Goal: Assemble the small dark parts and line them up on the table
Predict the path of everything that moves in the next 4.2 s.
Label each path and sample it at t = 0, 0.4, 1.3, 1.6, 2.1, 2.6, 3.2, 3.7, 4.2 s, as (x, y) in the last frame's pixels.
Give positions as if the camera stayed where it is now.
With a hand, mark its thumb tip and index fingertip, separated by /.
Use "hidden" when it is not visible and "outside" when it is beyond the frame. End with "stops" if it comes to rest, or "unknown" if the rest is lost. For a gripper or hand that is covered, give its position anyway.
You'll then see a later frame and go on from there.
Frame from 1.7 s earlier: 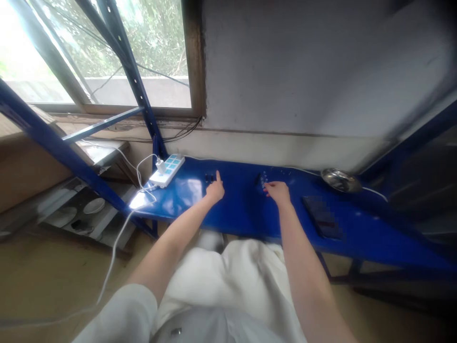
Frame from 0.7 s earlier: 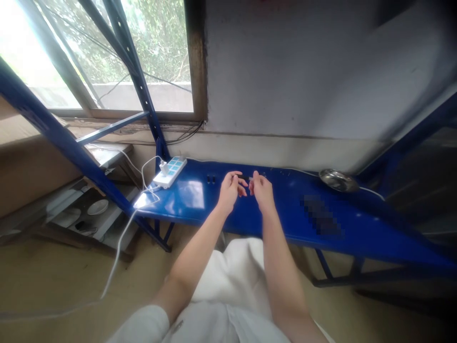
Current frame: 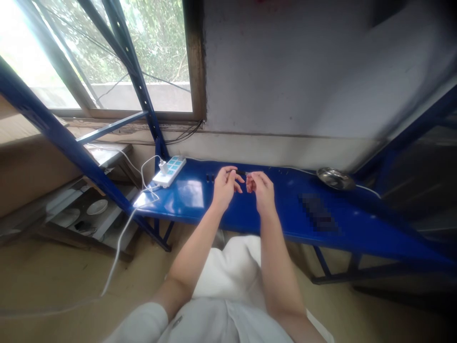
small dark plastic part: (233, 172) (227, 172) (237, 177) (241, 175) (260, 182) (255, 181) stops
small translucent cap: (248, 177) (251, 170) hidden hidden hidden (259, 183) stops
left hand: (235, 170)/(237, 170) (230, 169)/(230, 171) (235, 177)/(238, 174) (224, 177)/(225, 175) (228, 193)/(229, 195) (230, 196)/(231, 197) (230, 197)/(231, 197) (223, 193)/(221, 188) (218, 187)/(211, 173)
right hand: (253, 171)/(248, 179) (260, 170)/(256, 175) (233, 183)/(234, 185) (236, 179)/(239, 181) (261, 186)/(263, 189) (255, 186)/(256, 187) (258, 189)/(259, 188) (259, 188)/(262, 189) unknown

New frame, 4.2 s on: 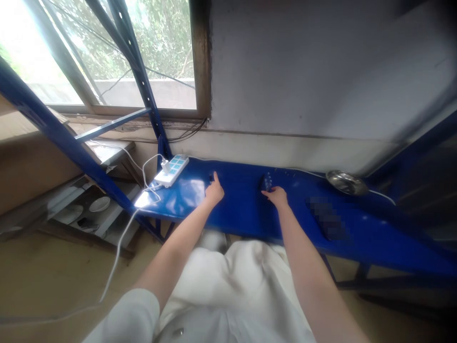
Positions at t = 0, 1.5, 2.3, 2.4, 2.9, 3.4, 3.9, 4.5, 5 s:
small dark plastic part: hidden (232, 178) (231, 179) (231, 179) (231, 182) (250, 184) (262, 190) stops
small translucent cap: hidden (240, 179) (239, 183) (238, 184) (231, 177) hidden hidden (268, 192) (270, 193)
left hand: (222, 188)/(214, 173) (231, 174)/(233, 178) (230, 177)/(230, 180) (230, 177)/(230, 180) (232, 181)/(230, 184) (216, 180)/(216, 183) (217, 192)/(218, 196) (216, 193)/(218, 197) (207, 186)/(204, 180)

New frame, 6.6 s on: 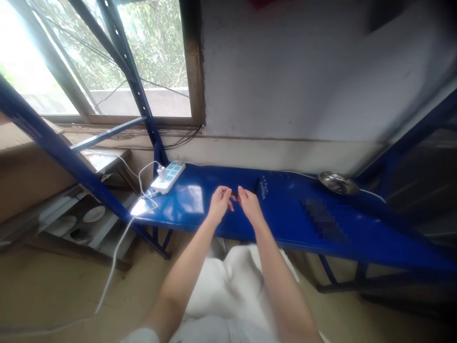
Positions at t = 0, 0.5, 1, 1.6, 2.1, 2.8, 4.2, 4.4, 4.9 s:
small dark plastic part: (231, 193) (225, 191) (227, 186) (256, 196) (256, 198) (255, 196) (227, 177) (231, 180) (232, 181)
small translucent cap: hidden (233, 192) (236, 191) (266, 199) (265, 201) (265, 201) (240, 181) (239, 184) (237, 186)
left hand: (231, 188)/(230, 192) (221, 185)/(222, 190) (232, 189)/(230, 188) (259, 198)/(257, 198) (257, 200)/(254, 200) (254, 199)/(255, 197) (232, 179)/(231, 176) (235, 184)/(233, 181) (236, 186)/(232, 188)
right hand: (238, 186)/(239, 201) (235, 193)/(236, 197) (236, 194)/(233, 192) (266, 199)/(266, 201) (264, 200)/(265, 201) (266, 201)/(265, 201) (243, 185)/(243, 188) (240, 186)/(241, 189) (237, 186)/(238, 191)

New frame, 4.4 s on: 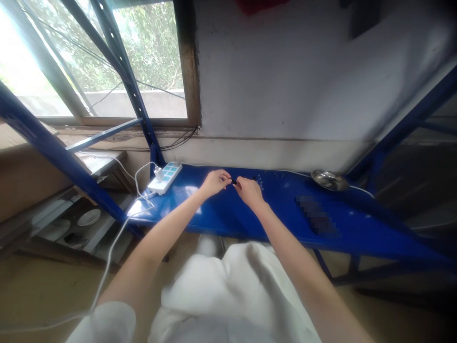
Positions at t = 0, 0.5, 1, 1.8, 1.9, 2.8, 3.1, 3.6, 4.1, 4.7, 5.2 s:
small dark plastic part: (254, 191) (254, 191) (254, 191) (254, 191) (254, 191) (254, 191) (253, 191) (252, 191) (251, 191) (237, 185) (230, 186)
small dark plastic part: (227, 179) (229, 180) (214, 182) (208, 185) stops
small translucent cap: (261, 192) (261, 192) (261, 192) (261, 192) (261, 192) (261, 192) (261, 195) (261, 195) (261, 195) (245, 190) (240, 190)
small translucent cap: (235, 183) (234, 185) hidden hidden hidden (209, 187) stops
left hand: (231, 182)/(230, 180) (232, 185)/(229, 187) (217, 186)/(215, 188) (212, 188)/(207, 188) (211, 187)/(207, 188) (249, 197)/(252, 188) (251, 195)/(250, 191) (249, 191)/(249, 191) (248, 192)/(250, 194) (240, 187)/(241, 187) (232, 186)/(233, 187)
right hand: (236, 185)/(238, 188) (233, 185)/(234, 189) (238, 191)/(235, 188) (241, 194)/(237, 191) (242, 193)/(240, 191) (259, 196)/(262, 196) (259, 195)/(262, 196) (259, 195)/(261, 196) (259, 195)/(261, 196) (246, 193)/(247, 197) (241, 194)/(243, 198)

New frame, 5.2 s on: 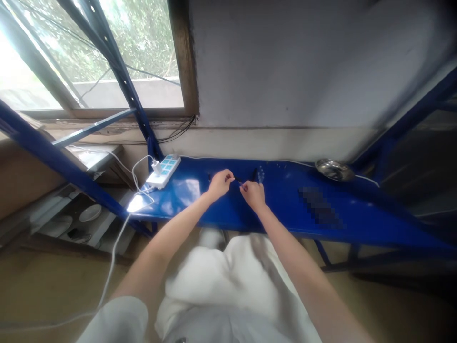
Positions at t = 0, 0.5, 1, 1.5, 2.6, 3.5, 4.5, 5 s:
small dark plastic part: hidden hidden hidden hidden hidden hidden (239, 176) (228, 177)
small dark plastic part: (231, 178) (229, 179) (236, 181) (234, 182) (216, 176) stops
small translucent cap: (262, 179) (262, 179) (262, 179) (262, 179) hidden (263, 183) (256, 181) (241, 180)
small translucent cap: (241, 183) (241, 183) (241, 184) hidden (216, 180) stops
left hand: (232, 178)/(233, 179) (231, 179)/(232, 180) (237, 182)/(238, 180) (225, 186)/(227, 182) (208, 186)/(209, 187) (251, 187)/(255, 174) (241, 178)/(242, 176) (232, 178)/(233, 175)
right hand: (242, 186)/(244, 191) (243, 186)/(244, 191) (240, 185)/(241, 188) (232, 185)/(233, 187) (216, 182)/(217, 179) (259, 185)/(262, 184) (254, 183)/(254, 184) (243, 182)/(238, 180)

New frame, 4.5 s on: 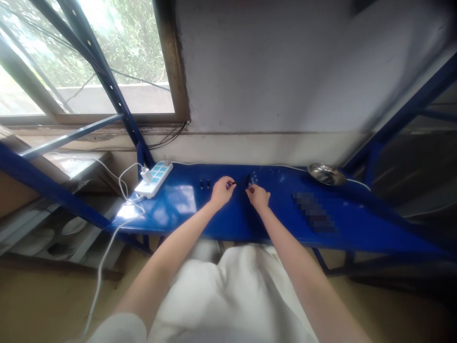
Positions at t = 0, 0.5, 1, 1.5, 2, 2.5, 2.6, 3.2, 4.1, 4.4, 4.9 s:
small dark plastic part: (231, 184) (220, 185) (215, 189) (227, 193) (227, 185) (215, 183) stops
small translucent cap: (250, 189) (233, 188) (231, 190) (234, 192) (223, 190) (215, 188) stops
left hand: (234, 185)/(234, 184) (224, 186)/(225, 183) (221, 190)/(221, 188) (228, 195)/(229, 193) (214, 195)/(212, 192) (203, 196)/(205, 198) (203, 196)/(205, 199) (203, 197)/(205, 200) (241, 193)/(247, 182) (244, 192)/(251, 178) (244, 187)/(248, 185)
right hand: (248, 190)/(248, 191) (236, 189)/(231, 188) (235, 192)/(231, 193) (236, 192)/(232, 185) (227, 191)/(227, 190) (216, 188)/(216, 188) (216, 188)/(216, 188) (215, 190)/(217, 188) (252, 188)/(256, 187) stops

